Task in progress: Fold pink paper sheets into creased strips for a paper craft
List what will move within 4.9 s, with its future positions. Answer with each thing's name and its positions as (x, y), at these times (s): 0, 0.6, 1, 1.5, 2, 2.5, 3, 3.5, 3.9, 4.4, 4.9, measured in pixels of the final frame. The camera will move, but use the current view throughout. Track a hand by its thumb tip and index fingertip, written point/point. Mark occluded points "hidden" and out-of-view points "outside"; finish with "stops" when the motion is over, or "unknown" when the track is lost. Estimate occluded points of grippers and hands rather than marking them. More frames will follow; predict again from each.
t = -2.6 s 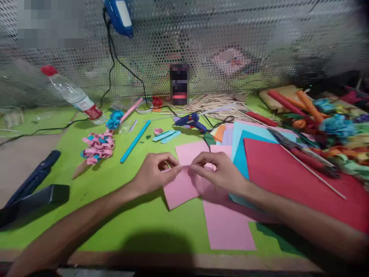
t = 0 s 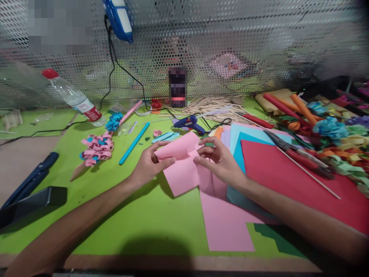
small pink paper sheet: (180, 164) (184, 170) (181, 170) (177, 177) (184, 198) (189, 181) (184, 186) (180, 167) (184, 170) (179, 164) (178, 180)
left hand: (177, 160)/(172, 144) (171, 154)/(163, 131) (181, 177)/(186, 161) (185, 180)/(184, 172) (185, 181)/(187, 182) (178, 168)/(178, 160) (180, 171)/(176, 175) (174, 158)/(171, 152) (184, 187)/(185, 154) (167, 160)/(167, 152) (169, 180)/(172, 178)
right hand: (196, 158)/(198, 146) (191, 168)/(187, 161) (193, 170)/(189, 162) (196, 172)/(193, 170) (190, 182)/(189, 186) (195, 160)/(196, 164) (194, 166)/(194, 167) (190, 170)/(198, 175) (190, 171)/(211, 170) (192, 163)/(189, 155) (196, 170)/(184, 168)

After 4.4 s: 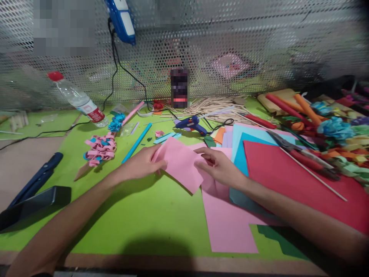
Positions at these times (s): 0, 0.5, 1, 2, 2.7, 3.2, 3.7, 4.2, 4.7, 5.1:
small pink paper sheet: (181, 164) (180, 181) (176, 188) (175, 192) (174, 193) (175, 193) (176, 194) stops
left hand: (169, 160)/(169, 152) (171, 180)/(175, 179) (168, 188)/(173, 181) (164, 192)/(172, 180) (169, 188)/(174, 179) (167, 191)/(173, 180) (167, 192)/(174, 181) (167, 194)/(174, 182) (168, 194)/(173, 182) (173, 195)/(174, 182)
right hand: (194, 163)/(191, 155) (198, 170)/(186, 168) (189, 190)/(177, 180) (189, 195)/(177, 181) (180, 192)/(175, 179) (182, 193)/(177, 180) (184, 194)/(177, 181) (184, 195)/(177, 181) (183, 198)/(177, 182) (185, 199)/(178, 183)

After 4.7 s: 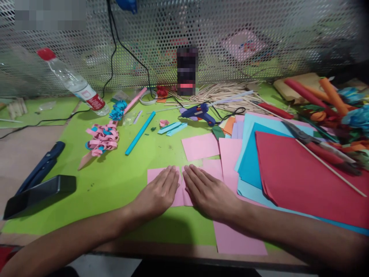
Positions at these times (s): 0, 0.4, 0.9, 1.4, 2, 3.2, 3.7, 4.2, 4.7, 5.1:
small pink paper sheet: (181, 187) (181, 188) (181, 188) (181, 187) (166, 189) (162, 188) (170, 191) (175, 184) (174, 184) (174, 188)
large pink paper sheet: (236, 217) (236, 217) (236, 217) (236, 217) (236, 217) (254, 214) (249, 209) (241, 211) (238, 209) (238, 209)
left hand: (173, 186)/(178, 174) (178, 187)/(180, 174) (179, 187)/(180, 174) (177, 188)/(180, 175) (177, 195)/(187, 188) (181, 199)/(188, 183) (180, 186)/(186, 177) (178, 190)/(180, 167) (180, 192)/(180, 163) (178, 188)/(181, 168)
right hand: (188, 190)/(183, 174) (190, 191)/(183, 174) (190, 191)/(183, 175) (190, 192)/(182, 176) (197, 193)/(189, 185) (232, 165)/(231, 170) (225, 170)/(213, 169) (209, 185)/(205, 186) (199, 179)/(193, 175) (199, 183)/(191, 178)

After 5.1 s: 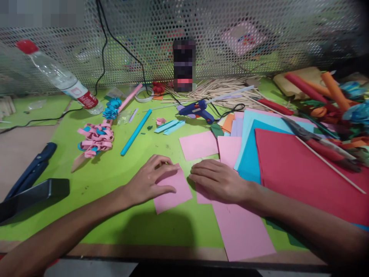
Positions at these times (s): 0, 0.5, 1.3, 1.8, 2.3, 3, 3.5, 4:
small pink paper sheet: (171, 189) (175, 192) (184, 189) stops
left hand: (175, 189)/(178, 168) (173, 176)/(175, 166) (178, 197)/(182, 189) (182, 207)/(181, 188) (179, 205)/(179, 184) (175, 201)/(175, 184) (174, 198)/(174, 184) (172, 198)/(173, 184)
right hand: (197, 184)/(189, 178) (196, 189)/(188, 181) (201, 187)/(195, 183) (198, 194)/(186, 186) (195, 202)/(187, 189) (192, 203)/(182, 190) (191, 206)/(179, 190) (191, 207)/(178, 190)

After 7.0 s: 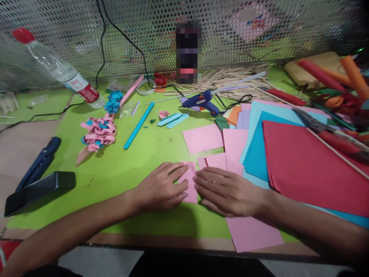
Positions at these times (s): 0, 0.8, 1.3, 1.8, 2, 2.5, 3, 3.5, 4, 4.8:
small pink paper sheet: (188, 182) (188, 182) (187, 183) (186, 183) (185, 181) (186, 162) (190, 167) (191, 168) (191, 148) (193, 159)
left hand: (186, 192)/(185, 185) (186, 193)/(185, 185) (184, 194)/(185, 185) (187, 204)/(187, 188) (184, 201)/(188, 194) (182, 160)/(181, 144) (186, 161)/(189, 161) (191, 164)/(191, 161) (181, 148)/(177, 149) (180, 154)/(180, 140)
right hand: (202, 203)/(194, 189) (201, 187)/(194, 174) (208, 232)/(199, 215) (200, 180)/(194, 177) (198, 180)/(192, 177) (202, 157)/(199, 162) (199, 160)/(195, 162) (202, 157)/(197, 159) (200, 148)/(202, 148) (208, 158)/(193, 139)

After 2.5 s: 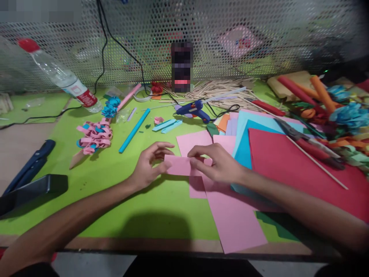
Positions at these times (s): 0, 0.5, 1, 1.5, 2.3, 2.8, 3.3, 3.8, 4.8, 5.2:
small pink paper sheet: (178, 165) (182, 170) (183, 171) (183, 152) (185, 163) (183, 174) (183, 181) (181, 183) stops
left hand: (174, 163)/(174, 148) (179, 165)/(181, 165) (183, 167)/(183, 164) (174, 152)/(170, 153) (174, 158)/(174, 144) (181, 185)/(185, 178) (177, 193)/(182, 182) (174, 191)/(181, 183) (170, 193)/(172, 175) (169, 190)/(170, 175)
right hand: (193, 161)/(190, 166) (190, 164)/(187, 166) (193, 161)/(189, 163) (191, 152)/(193, 152) (199, 162)/(185, 143) (199, 167)/(190, 164) (200, 182)/(191, 180) (195, 196)/(185, 184) (187, 198)/(177, 184) (186, 200)/(175, 185)

